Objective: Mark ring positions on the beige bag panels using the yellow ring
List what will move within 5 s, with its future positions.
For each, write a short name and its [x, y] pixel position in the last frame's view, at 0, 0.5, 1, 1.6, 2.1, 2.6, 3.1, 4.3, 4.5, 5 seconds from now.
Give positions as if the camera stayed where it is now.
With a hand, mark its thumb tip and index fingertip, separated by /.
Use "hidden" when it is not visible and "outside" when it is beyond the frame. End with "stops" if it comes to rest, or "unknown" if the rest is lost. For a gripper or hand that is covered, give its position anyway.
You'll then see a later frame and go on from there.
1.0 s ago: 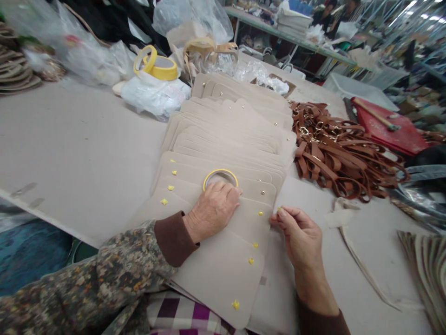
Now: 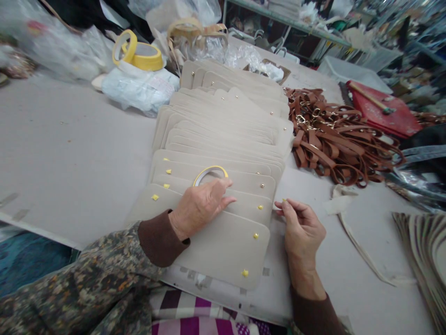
thin yellow tape ring: [211, 181] [215, 186] [215, 190] [215, 189] [215, 191] [214, 190] [221, 205] [223, 197] stops
beige bag panel: [206, 237] [200, 268] stops
beige bag panel: [237, 186] [240, 210] [239, 211] [239, 211] [239, 211] [237, 238] [224, 240] stops
beige bag panel: [220, 167] [220, 167] [220, 167] [220, 167] [220, 167] [220, 167] [220, 167] [220, 167] [220, 167] [195, 188]
left hand: [235, 202]/[231, 187] [231, 206]/[234, 197] [233, 208]/[235, 203] [230, 208]/[230, 208] [231, 210]/[229, 209] [227, 209]/[237, 201] [238, 235]/[246, 212] [234, 220]/[233, 223] stops
right hand: [284, 203]/[285, 203] [275, 203]/[275, 201] [258, 220]/[258, 222] [259, 216]/[264, 210] [258, 220]/[259, 220] [251, 238]/[250, 249] [246, 232]/[236, 229] [255, 212]/[255, 216] [255, 212]/[259, 210] [256, 213]/[255, 215]

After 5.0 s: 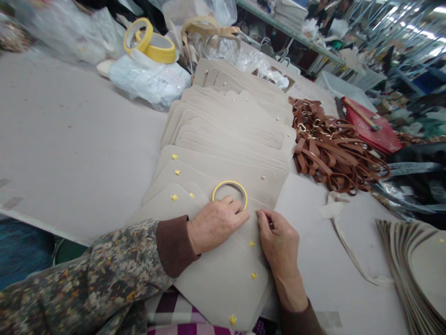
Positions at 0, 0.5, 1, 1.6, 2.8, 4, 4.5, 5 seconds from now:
thin yellow tape ring: [230, 196] [228, 192] [233, 195] [228, 188] [223, 188] [236, 197] [229, 189] [226, 188]
beige bag panel: [205, 185] [196, 187] stops
beige bag panel: [222, 173] [222, 173] [222, 173] [222, 173] [208, 178] [205, 184] stops
left hand: [240, 218]/[239, 220] [238, 212]/[247, 210] [244, 217]/[249, 213] [241, 209]/[239, 211] [237, 207]/[237, 209] [250, 216]/[247, 221] [241, 212]/[238, 214] [236, 209]/[235, 213]
right hand: [261, 213]/[259, 214] [263, 226]/[259, 222] [257, 220]/[250, 222] [266, 207]/[263, 208] [257, 202]/[255, 204] [263, 208]/[261, 213] [259, 203]/[257, 206] [262, 207]/[262, 209]

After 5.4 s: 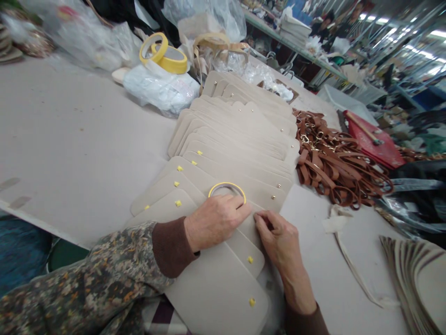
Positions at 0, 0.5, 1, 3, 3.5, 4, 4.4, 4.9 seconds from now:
thin yellow tape ring: [227, 195] [237, 204] hidden [234, 193] [238, 196] [243, 201] [247, 198] [240, 193]
left hand: [242, 213]/[242, 217] [255, 230]/[265, 213] unknown
right hand: [259, 219]/[255, 220] [262, 229]/[256, 225] [266, 230]/[262, 232] unknown

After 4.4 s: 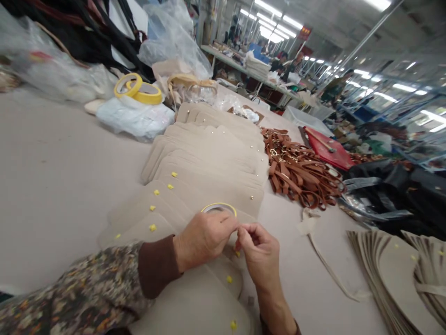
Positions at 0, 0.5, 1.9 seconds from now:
right hand: [240, 227]/[237, 233] [250, 224]/[250, 226] [246, 235]/[241, 231]

